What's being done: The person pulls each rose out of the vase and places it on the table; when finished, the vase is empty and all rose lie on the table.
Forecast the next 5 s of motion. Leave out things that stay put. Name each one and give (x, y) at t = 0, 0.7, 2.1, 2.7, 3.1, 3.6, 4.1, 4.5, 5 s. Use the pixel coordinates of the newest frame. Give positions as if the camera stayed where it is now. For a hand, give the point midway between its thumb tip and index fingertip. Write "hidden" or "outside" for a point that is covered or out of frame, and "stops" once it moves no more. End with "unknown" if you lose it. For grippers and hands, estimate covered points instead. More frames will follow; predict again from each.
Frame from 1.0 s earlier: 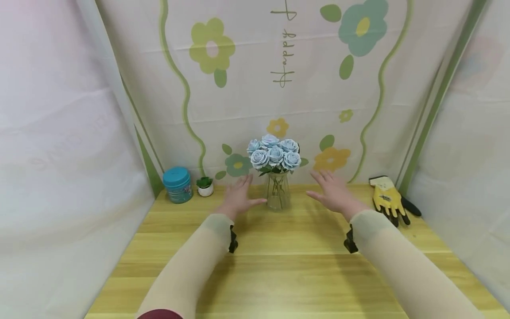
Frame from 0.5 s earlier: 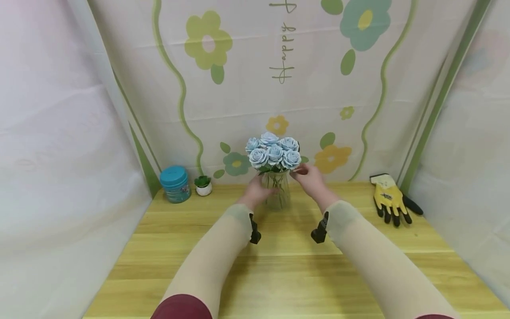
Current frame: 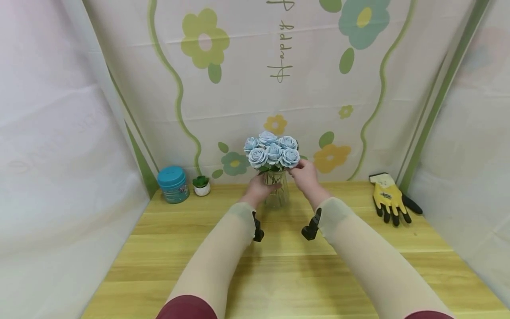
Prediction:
light blue rose: (290, 158) (306, 132) (320, 190) (309, 211) stops
light blue rose: (288, 143) (288, 143) (288, 143) (288, 143) (288, 143) (288, 143) (292, 149) (303, 139) (339, 103)
right hand: (287, 165) (301, 139) (321, 203) (313, 221) (317, 197) (296, 168) (293, 160) (299, 146) (331, 112)

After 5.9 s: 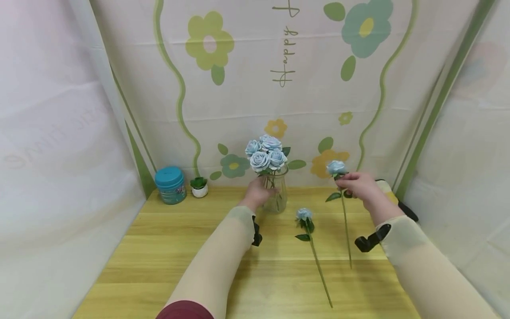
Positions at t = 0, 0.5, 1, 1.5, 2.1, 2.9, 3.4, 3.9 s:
light blue rose: (337, 169) (329, 201) (326, 213) stops
light blue rose: (277, 159) (277, 159) (277, 159) (277, 159) (277, 159) (278, 152) (290, 104) (307, 78)
light blue rose: (270, 144) (270, 144) (270, 144) (270, 144) (270, 144) (270, 144) (279, 93) (286, 74)
right hand: (339, 183) (331, 215) (329, 225) (335, 215) (290, 175) (278, 160) (287, 114) (308, 92)

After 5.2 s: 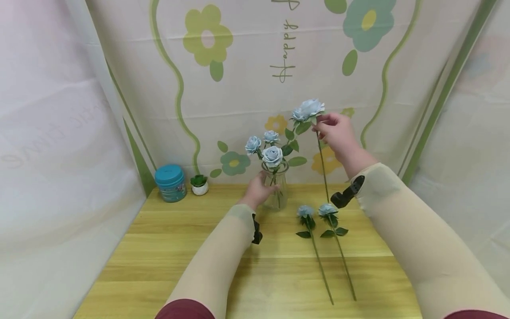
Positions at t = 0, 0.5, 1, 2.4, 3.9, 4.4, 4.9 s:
light blue rose: (312, 109) (362, 117) (362, 178) (353, 213) stops
light blue rose: (300, 115) (306, 145) (306, 145) (306, 145) (319, 108) (323, 100) hidden
right hand: (316, 123) (360, 130) (365, 189) (350, 188) (312, 120) (316, 113) unknown

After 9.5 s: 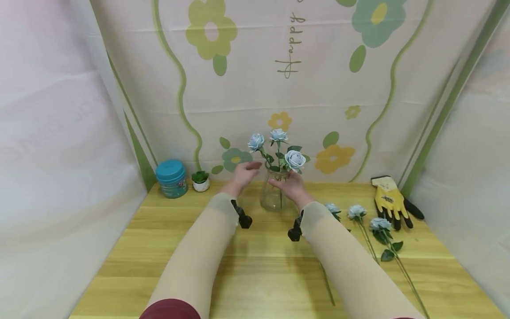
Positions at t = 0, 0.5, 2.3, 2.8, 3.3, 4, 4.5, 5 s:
light blue rose: (256, 143) (259, 144) (176, 198) (181, 205) stops
light blue rose: (295, 160) (295, 160) (295, 160) (295, 160) (295, 160) (295, 160) (298, 159) (295, 142)
left hand: (262, 168) (268, 158) (165, 214) (169, 223) unknown

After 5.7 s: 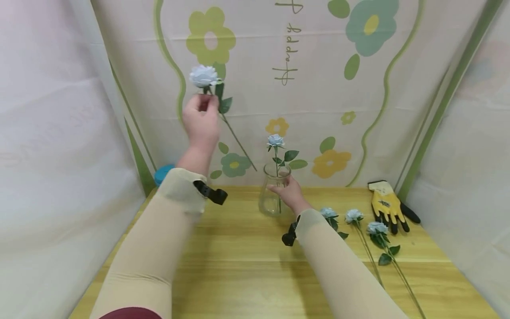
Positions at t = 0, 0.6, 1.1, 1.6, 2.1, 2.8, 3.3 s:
light blue rose: (204, 78) (200, 158) (208, 205) (207, 208) (207, 208) (207, 208) hidden
light blue rose: (275, 142) (275, 142) (275, 142) (275, 142) (275, 142) (276, 142) (276, 127)
left hand: (216, 99) (197, 173) (202, 215) (200, 206) (237, 156) (277, 156) (279, 146)

